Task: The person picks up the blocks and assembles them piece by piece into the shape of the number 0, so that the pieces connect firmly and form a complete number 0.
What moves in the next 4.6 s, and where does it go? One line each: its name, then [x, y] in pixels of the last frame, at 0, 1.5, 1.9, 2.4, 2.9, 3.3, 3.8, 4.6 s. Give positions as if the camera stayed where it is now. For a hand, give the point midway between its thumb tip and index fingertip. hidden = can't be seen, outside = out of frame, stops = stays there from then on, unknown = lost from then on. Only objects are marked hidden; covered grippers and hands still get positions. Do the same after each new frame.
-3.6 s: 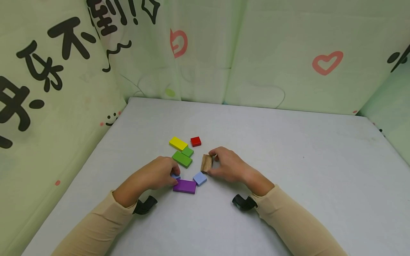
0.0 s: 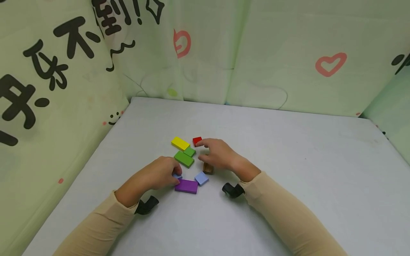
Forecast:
right hand: [203, 151] [207, 142] [209, 141] [209, 139] [206, 140] stops

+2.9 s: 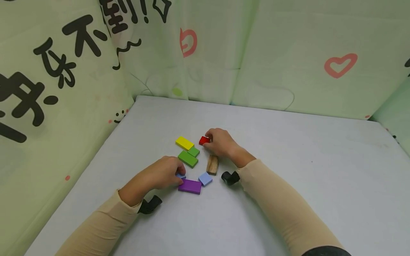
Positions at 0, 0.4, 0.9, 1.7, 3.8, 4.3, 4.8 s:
small red square block: [204, 141] [204, 141] [204, 141] [204, 142] [211, 145] stops
right hand: [211, 139] [211, 140] [209, 139] [208, 141] [216, 145] stops

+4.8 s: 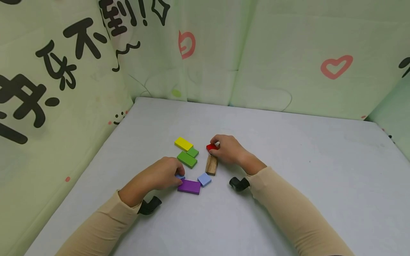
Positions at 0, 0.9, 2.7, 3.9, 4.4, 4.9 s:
right hand: [216, 147] [216, 148] [216, 148] [218, 150] [219, 153] [218, 159]

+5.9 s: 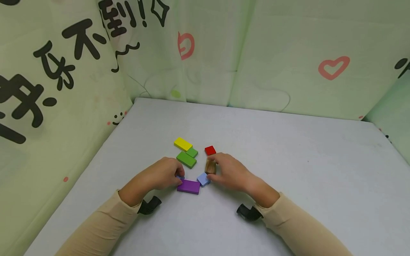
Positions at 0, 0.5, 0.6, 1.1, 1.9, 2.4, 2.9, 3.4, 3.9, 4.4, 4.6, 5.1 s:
left hand: [188, 180] [188, 180] [188, 180] [189, 180] [189, 177] [191, 162] [193, 159] [193, 160] [194, 156] [194, 152] stops

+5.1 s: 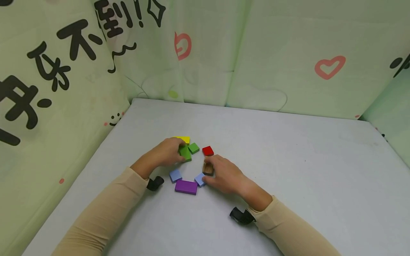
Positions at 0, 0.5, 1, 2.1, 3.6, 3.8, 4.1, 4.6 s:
long green rectangular block: [185, 154] [183, 154] [181, 155] [180, 156] hidden hidden [178, 158] [177, 158]

